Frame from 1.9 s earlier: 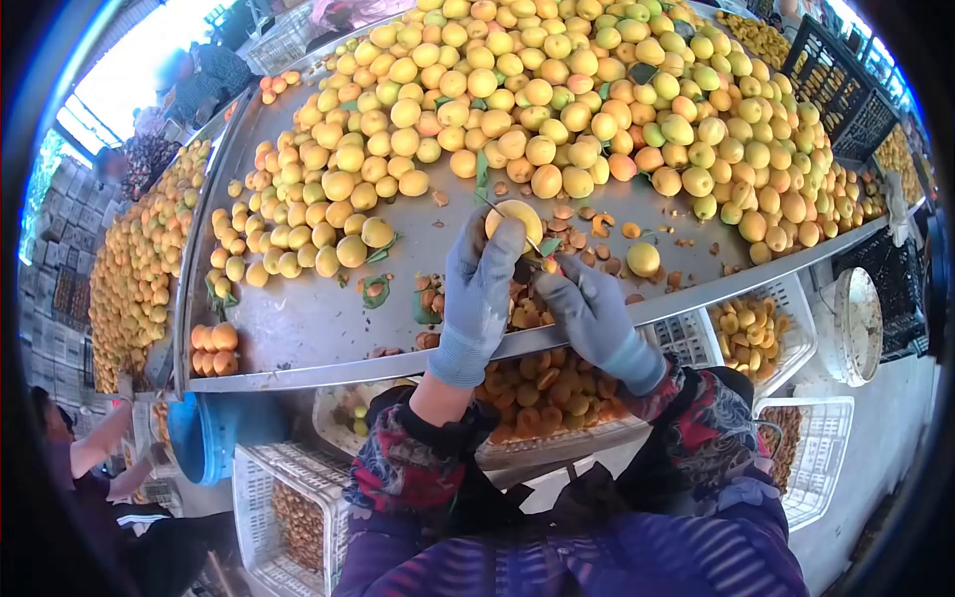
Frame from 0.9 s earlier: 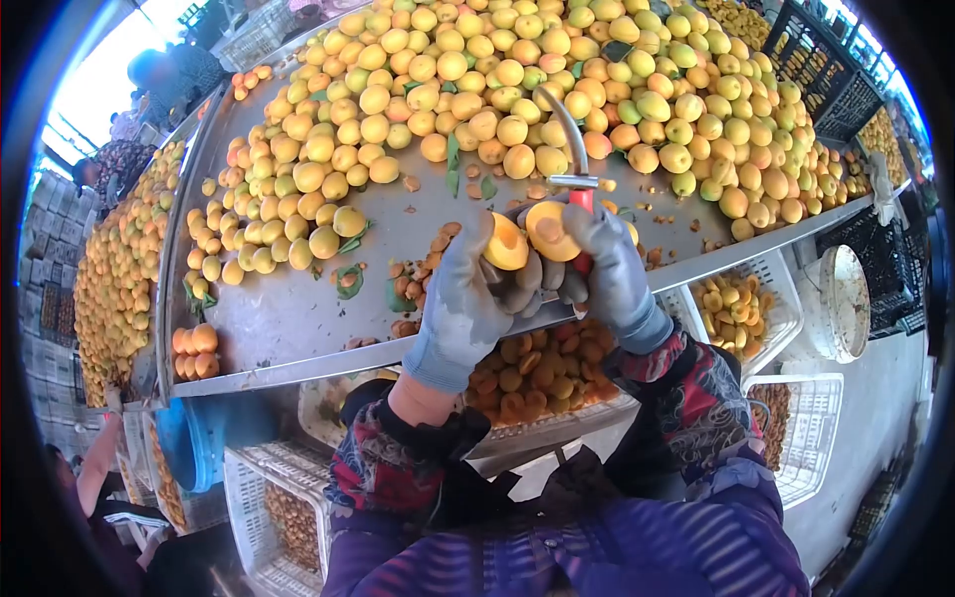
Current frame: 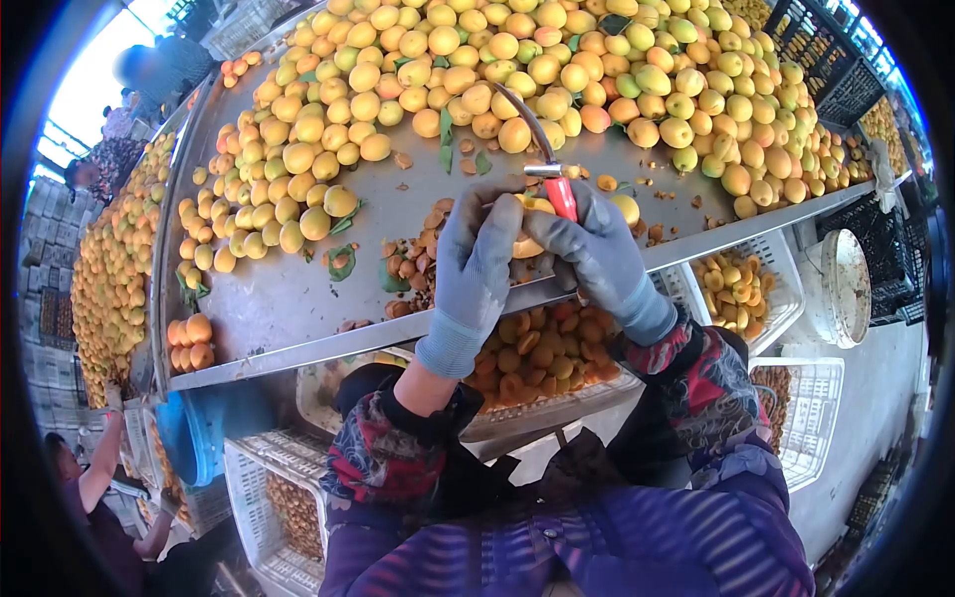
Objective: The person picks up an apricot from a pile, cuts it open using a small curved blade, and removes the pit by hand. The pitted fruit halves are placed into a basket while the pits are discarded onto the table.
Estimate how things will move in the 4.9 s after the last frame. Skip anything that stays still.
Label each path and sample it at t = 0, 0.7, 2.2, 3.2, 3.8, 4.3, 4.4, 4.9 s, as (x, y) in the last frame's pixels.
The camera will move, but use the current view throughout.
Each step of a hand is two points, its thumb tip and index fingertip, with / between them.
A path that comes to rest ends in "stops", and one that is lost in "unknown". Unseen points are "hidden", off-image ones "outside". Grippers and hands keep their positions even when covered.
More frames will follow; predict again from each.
curved knife with red handle: (557, 182) (582, 167) (609, 145) (564, 202) (540, 219) (546, 203) (542, 200) (529, 189)
yellow-orange apricot: (530, 227) (536, 213) (548, 247) hidden hidden hidden hidden hidden
yellow apricot: (624, 210) (624, 210) (624, 210) (492, 184) (485, 181) (496, 190) (492, 191) (481, 191)
left hand: (507, 204)/(519, 194) (550, 223)/(540, 178) (532, 225)/(535, 209) (513, 212)/(484, 155) (504, 207)/(484, 143) (515, 216)/(502, 166) (514, 214)/(503, 167) (508, 205)/(490, 162)
right hand: (533, 217)/(525, 206) (567, 192)/(553, 208) (601, 161)/(604, 173) (574, 230)/(557, 248) (551, 237)/(535, 259) (552, 220)/(532, 237) (543, 226)/(526, 231) (531, 200)/(510, 222)

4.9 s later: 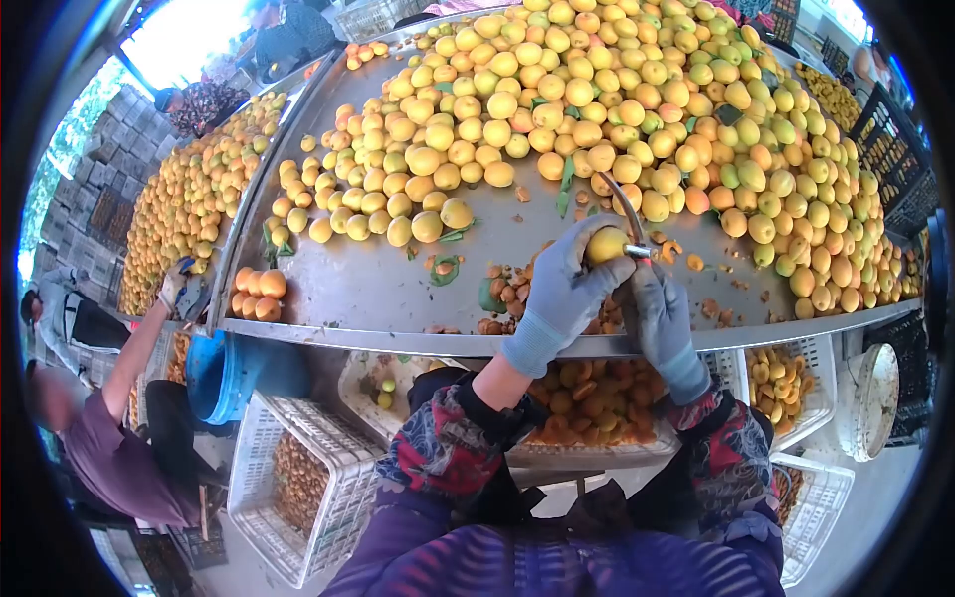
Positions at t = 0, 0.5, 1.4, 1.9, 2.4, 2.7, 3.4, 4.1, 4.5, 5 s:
curved knife with red handle: (643, 255) (671, 254) (634, 274) (629, 278) (631, 278) (627, 281) (638, 278) (681, 253) (673, 243) (668, 253)
yellow apricot: (607, 248) (596, 227) (606, 233) (600, 236) (605, 240) (603, 247) (609, 240) (600, 238) (641, 266) (624, 287)
left hand: (628, 265)/(619, 225) (610, 247)/(611, 203) (623, 253)/(616, 208) (626, 263)/(612, 211) (616, 257)/(608, 210) (620, 265)/(616, 218) (607, 252)/(615, 227) (604, 247)/(604, 206) (640, 264)/(648, 230) (611, 258)/(635, 271)
right hand: (644, 266)/(619, 279) (701, 265)/(656, 296) (632, 292)/(617, 298) (623, 298)/(611, 296) (627, 298)/(615, 289) (624, 301)/(619, 285) (636, 304)/(641, 273) (686, 274)/(648, 285) (653, 273)/(650, 247) (650, 276)/(637, 258)

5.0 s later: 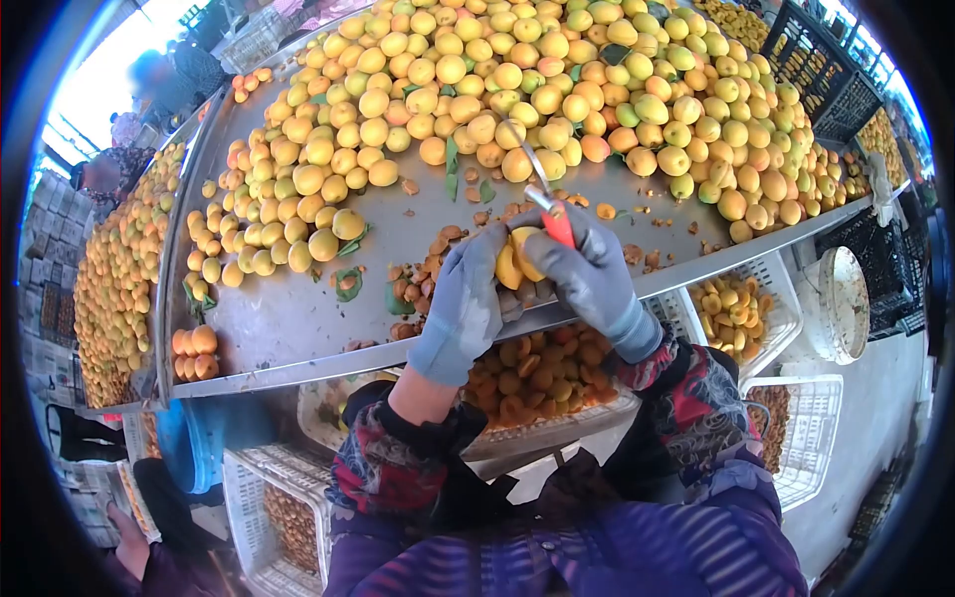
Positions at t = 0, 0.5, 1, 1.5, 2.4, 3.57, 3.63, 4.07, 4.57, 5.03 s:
curved knife with red handle: (552, 210) (547, 190) (568, 195) (569, 192) (708, 158) (647, 175) (647, 174) (666, 175) (688, 184) (705, 192)
yellow apricot: (521, 257) (522, 236) (530, 256) (538, 255) (582, 277) (574, 263) (571, 263) (562, 254) (759, 244) hidden
left hand: (493, 231)/(527, 238) (518, 232)/(515, 210) (512, 235)/(536, 223) (553, 269)/(551, 219) (585, 278)/(583, 250) (589, 274)/(578, 247) (586, 269)/(576, 246) (540, 232)/(558, 233) (754, 257)/(748, 203) (543, 170)/(535, 143)
right hand: (535, 241)/(519, 225) (551, 218)/(535, 227) (557, 231)/(546, 240) (568, 227)/(550, 239) (704, 161)/(654, 190) (669, 162)/(630, 188) (667, 163)/(628, 187) (674, 163)/(634, 182) (670, 186)/(636, 192) (700, 184)/(671, 192)

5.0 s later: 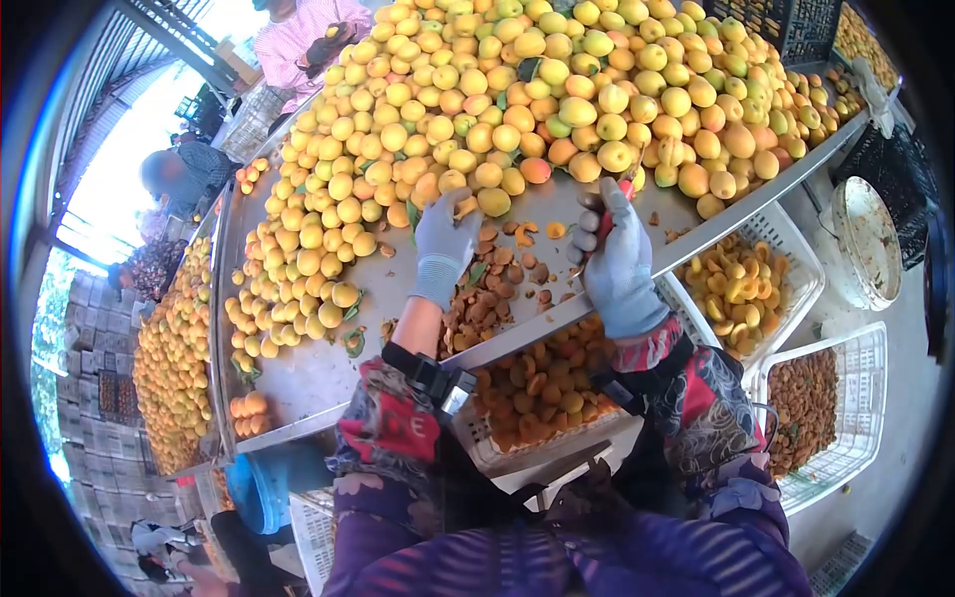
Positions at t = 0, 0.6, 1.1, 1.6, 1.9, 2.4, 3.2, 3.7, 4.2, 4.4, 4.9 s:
curved knife with red handle: (622, 188) (518, 216) (448, 288) (446, 298) (447, 294) (449, 299) (446, 304) (447, 301) (450, 304) (441, 312) (451, 301)
yellow-orange apricot: (464, 206) (446, 230) (402, 268) (394, 277) (389, 273) (379, 282) (388, 286) (384, 287) (376, 286) (376, 290) (367, 283)
left hand: (477, 213)/(465, 190) (421, 230)/(439, 208) (382, 274)/(410, 237) (377, 285)/(402, 244) (366, 279)/(394, 240) (380, 291)/(388, 251) (392, 299)/(410, 265) (399, 301)/(389, 261) (385, 299)/(381, 256) (382, 298)/(375, 254) (364, 288)/(370, 251)
right hand: (613, 183)/(587, 201) (525, 220)/(505, 251) (455, 297)/(454, 317) (452, 311)/(457, 331) (452, 307)/(453, 326) (455, 315)/(445, 308) (448, 318)/(444, 317) (452, 316)/(448, 320) (452, 319)/(454, 316) (441, 323)/(451, 327) (445, 313)/(454, 334)

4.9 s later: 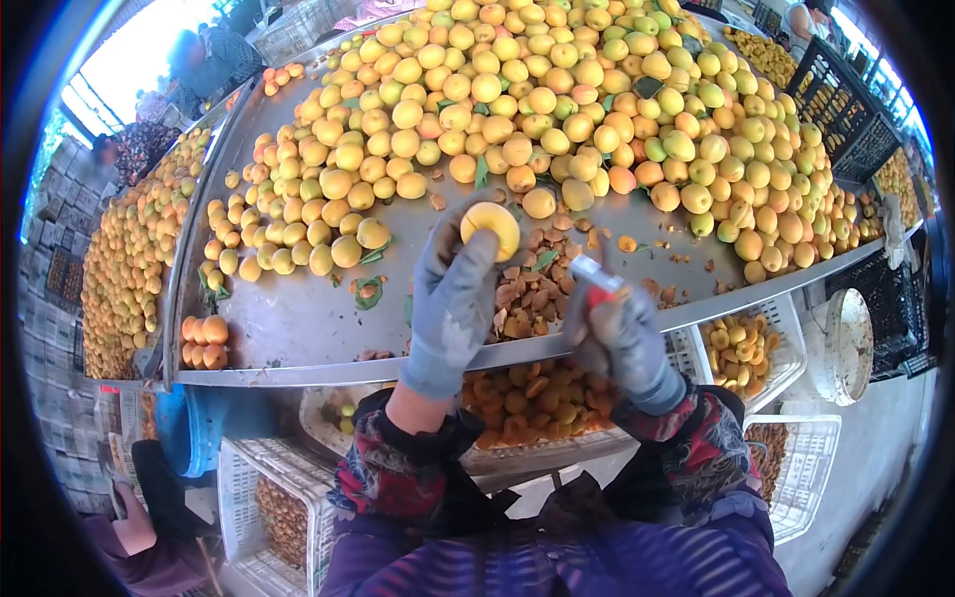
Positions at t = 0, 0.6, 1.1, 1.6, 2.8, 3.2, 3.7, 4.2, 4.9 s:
curved knife with red handle: (600, 288) (593, 243) (599, 261) (634, 222) (705, 225) (700, 214) (684, 219) (667, 223) (715, 222)
yellow-orange apricot: (489, 231) (564, 273) (559, 289) (556, 301) (583, 309) (591, 306) (593, 297) (587, 300) (587, 328)
left hand: (486, 237)/(485, 195) (555, 271)/(563, 236) (538, 272)/(557, 265) (536, 298)/(570, 268) (595, 339)/(603, 281) (607, 331)/(604, 271) (601, 325)/(598, 264) (586, 323)/(587, 257) (580, 301)/(598, 296)
right hand: (607, 300)/(574, 324) (565, 278)/(561, 250) (571, 292)/(562, 264) (645, 236)/(598, 268) (686, 223)/(642, 236) (689, 216)/(644, 233) (686, 211)/(643, 230) (675, 212)/(637, 234) (718, 206)/(683, 214)

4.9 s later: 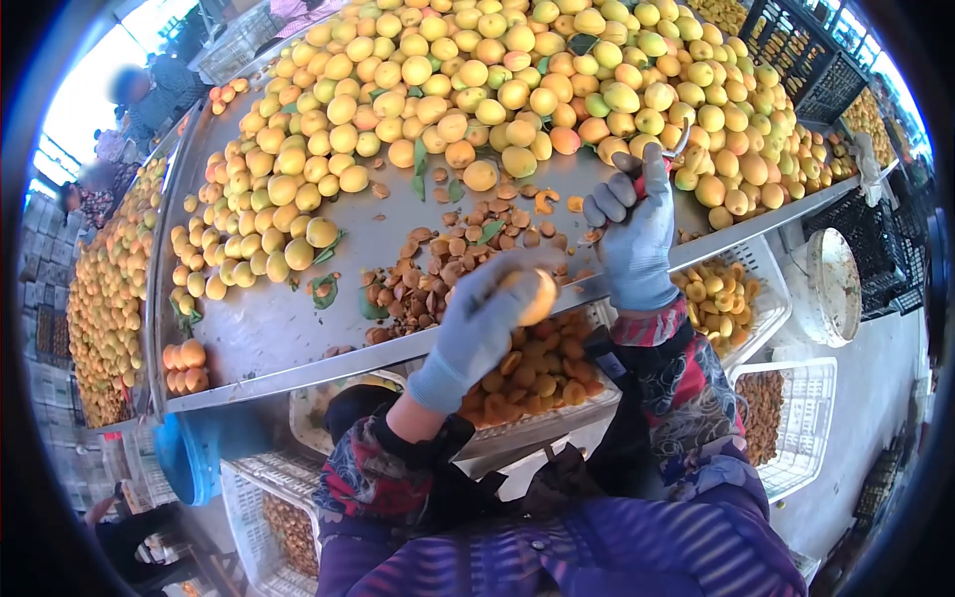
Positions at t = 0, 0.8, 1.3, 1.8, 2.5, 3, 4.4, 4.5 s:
curved knife with red handle: (660, 166) (617, 155) (578, 171) (384, 337) (408, 416) (398, 450) (443, 221) (441, 226)
golden apricot: (480, 175) (480, 175) (485, 164) (387, 162) (300, 148) hidden (373, 197) (383, 203)
left hand: (514, 266)/(538, 259) (464, 190)/(468, 161) (486, 177)/(474, 149) (373, 150)/(382, 150) (264, 147)/(298, 135) (374, 247)/(345, 176) (381, 226)/(366, 159) (404, 230)/(378, 170)
right hand: (660, 149)/(622, 163) (622, 163)/(584, 179) (578, 196)/(543, 209) (382, 401)/(387, 342) (397, 472)/(388, 424) (387, 488)/(383, 478) (458, 227)/(436, 254) (454, 229)/(435, 261)

